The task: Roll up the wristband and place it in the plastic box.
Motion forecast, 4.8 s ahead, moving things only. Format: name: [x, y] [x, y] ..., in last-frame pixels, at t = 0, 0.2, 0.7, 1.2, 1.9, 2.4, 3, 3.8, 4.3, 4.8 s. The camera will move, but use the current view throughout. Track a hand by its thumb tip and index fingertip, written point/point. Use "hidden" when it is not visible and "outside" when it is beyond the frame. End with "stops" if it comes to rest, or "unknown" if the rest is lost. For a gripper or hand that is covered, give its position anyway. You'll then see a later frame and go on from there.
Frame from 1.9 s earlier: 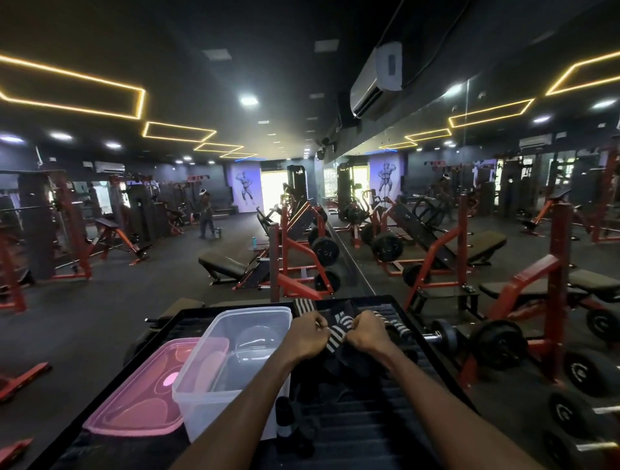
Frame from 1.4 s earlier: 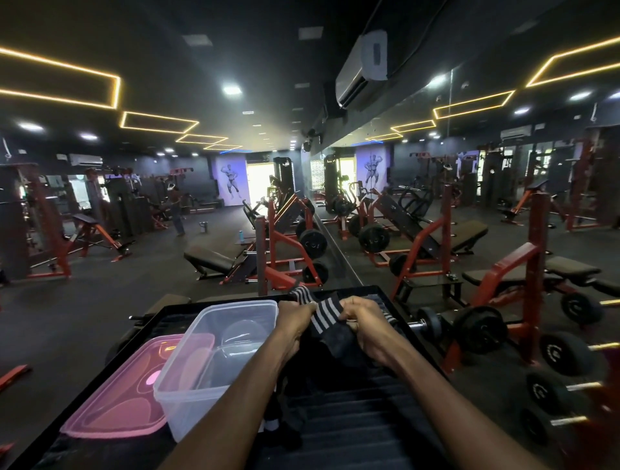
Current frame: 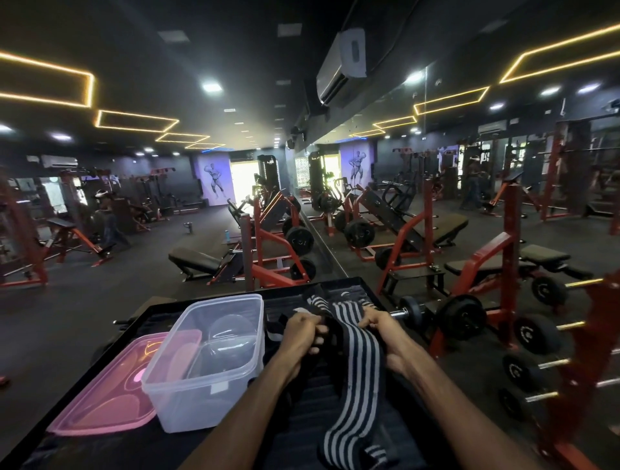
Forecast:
black wrist wrap with grey stripes: [361, 383] [367, 384] [377, 392] [374, 395] [369, 411] stops
black wrist wrap with grey stripes: [341, 299] [341, 299] [341, 299] [341, 299] [347, 305] [357, 270] [351, 329] [337, 387] [343, 393] [346, 392]
left hand: [317, 321]/[323, 322] [318, 322]/[313, 311] [332, 305]/[329, 311] [339, 317]/[323, 300] [318, 284]/[318, 292] [352, 281]/[347, 277] [348, 272]/[342, 294] [346, 330]/[346, 343] [352, 322]/[357, 335] [351, 323]/[356, 334]
right hand: [359, 329]/[345, 316] [368, 334]/[347, 319] [388, 346]/[388, 335] [396, 343]/[400, 320] [374, 326]/[367, 323] [360, 283]/[353, 278] [352, 298]/[345, 283] [368, 313]/[363, 304] [360, 325]/[352, 318] [354, 326]/[350, 324]

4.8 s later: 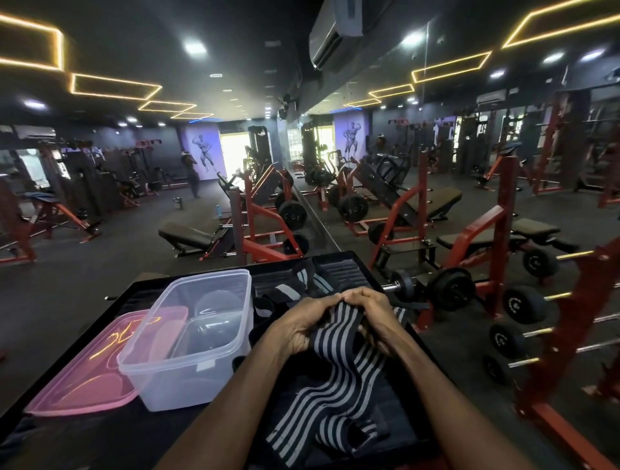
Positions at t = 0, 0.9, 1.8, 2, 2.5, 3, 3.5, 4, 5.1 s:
left hand: [342, 299]/[347, 310] [329, 306]/[329, 298] [328, 310]/[327, 301] [326, 311]/[327, 301] [327, 309]/[326, 298] [329, 309]/[327, 303] [329, 305]/[323, 297] [332, 311]/[330, 304] [334, 306]/[332, 299]

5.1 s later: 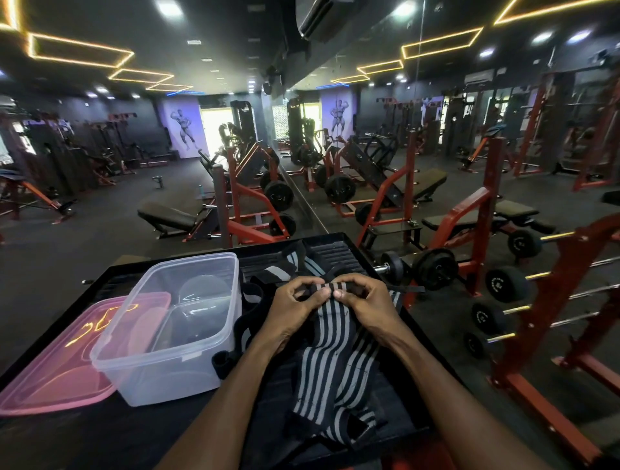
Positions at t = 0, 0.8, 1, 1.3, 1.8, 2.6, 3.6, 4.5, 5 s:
black wrist wrap with grey stripes: [326, 349] [333, 344] [334, 340] [336, 335] [334, 328] [329, 317] [339, 306] [328, 298] [324, 295]
right hand: [334, 294]/[332, 285] [335, 297]/[331, 284] [336, 297]/[332, 286] [336, 291]/[332, 286] [335, 296]/[330, 285] [335, 293]/[332, 285] [341, 317]/[343, 305] [332, 329]/[333, 317] [346, 329]/[348, 328]

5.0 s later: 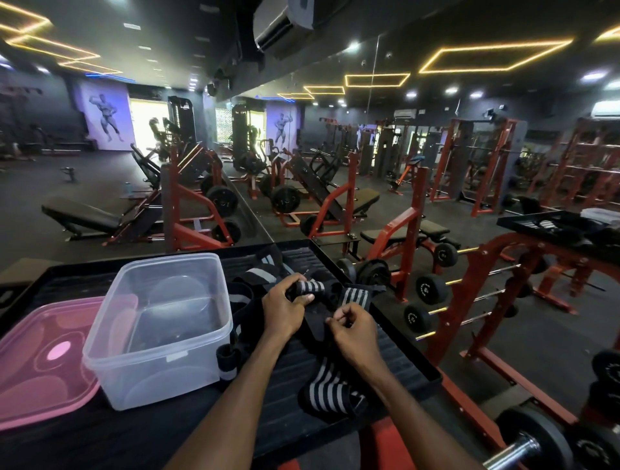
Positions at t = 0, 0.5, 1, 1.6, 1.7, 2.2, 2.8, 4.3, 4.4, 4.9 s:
black wrist wrap with grey stripes: [329, 378] [329, 378] [329, 378] [329, 378] [329, 378] [329, 378] [335, 362] [332, 358] [332, 357] [331, 353]
black wrist wrap with grey stripes: [311, 292] [314, 294] [314, 295] [314, 302] [317, 306] [316, 313] [324, 330] hidden hidden hidden
left hand: [310, 297]/[306, 283] [313, 306]/[318, 286] [312, 303]/[311, 287] [316, 308]/[318, 295] [319, 310]/[318, 299] [318, 315]/[317, 307] [319, 310]/[319, 308] [322, 296]/[329, 295] [321, 297]/[327, 295] [321, 295]/[324, 292]
right hand: [330, 321]/[334, 320] [327, 287]/[321, 289] [319, 301]/[320, 292] [319, 313]/[316, 297] [320, 317]/[318, 300] [318, 325]/[319, 305] [351, 317]/[363, 306] [333, 296]/[336, 292] [333, 295]/[333, 299] [326, 300]/[328, 298]

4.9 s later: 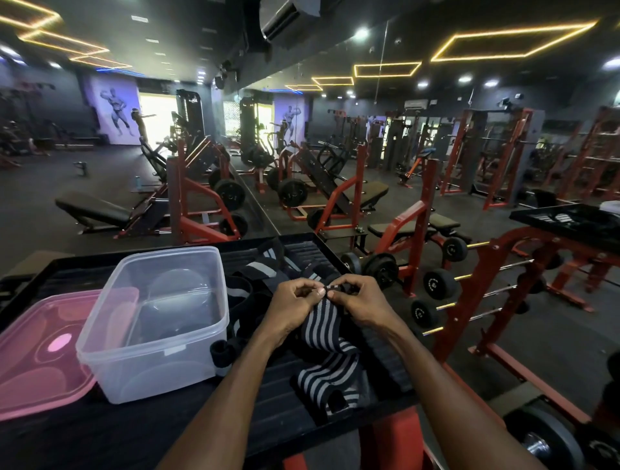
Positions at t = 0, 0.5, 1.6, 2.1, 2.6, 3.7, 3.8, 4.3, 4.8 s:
left hand: [321, 290]/[324, 287] [311, 283]/[314, 285] [323, 287]/[327, 289] [326, 286]/[329, 285] [330, 286]/[332, 284] [331, 287]/[333, 283] [329, 289]/[332, 281] [325, 286]/[329, 279] [333, 283]/[338, 283]
right hand: [326, 295]/[328, 294] [338, 279]/[333, 271] [335, 301]/[333, 293] [338, 291]/[336, 286] [339, 290]/[338, 285] [343, 290]/[341, 284] [348, 289]/[344, 283] [339, 291]/[335, 275] [353, 287]/[341, 276]

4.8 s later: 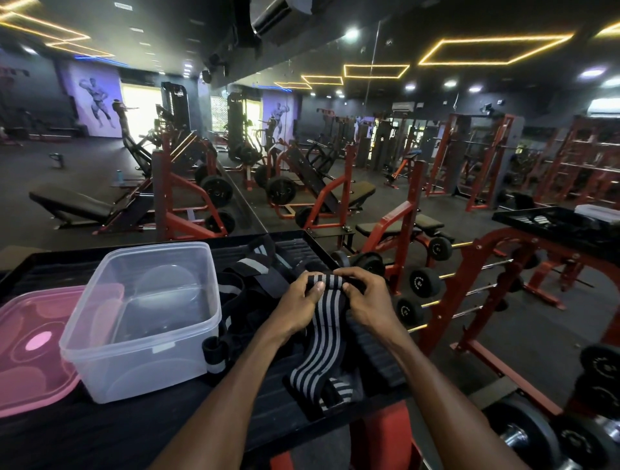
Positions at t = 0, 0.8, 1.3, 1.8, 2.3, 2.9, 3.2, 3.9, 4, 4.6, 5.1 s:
black wrist wrap with grey stripes: [325, 337] [328, 333] [330, 330] [339, 324] [334, 322] [331, 314] [330, 314] [329, 310] [331, 309] [330, 304] [328, 291]
right hand: [346, 284]/[334, 273] [341, 286]/[338, 273] [339, 292]/[337, 279] [345, 294]/[341, 278] [342, 295]/[337, 280] [350, 297]/[338, 280] [340, 293]/[333, 280] [338, 287]/[332, 276] [340, 290]/[334, 272] [343, 298]/[341, 276] [341, 276]/[335, 268]

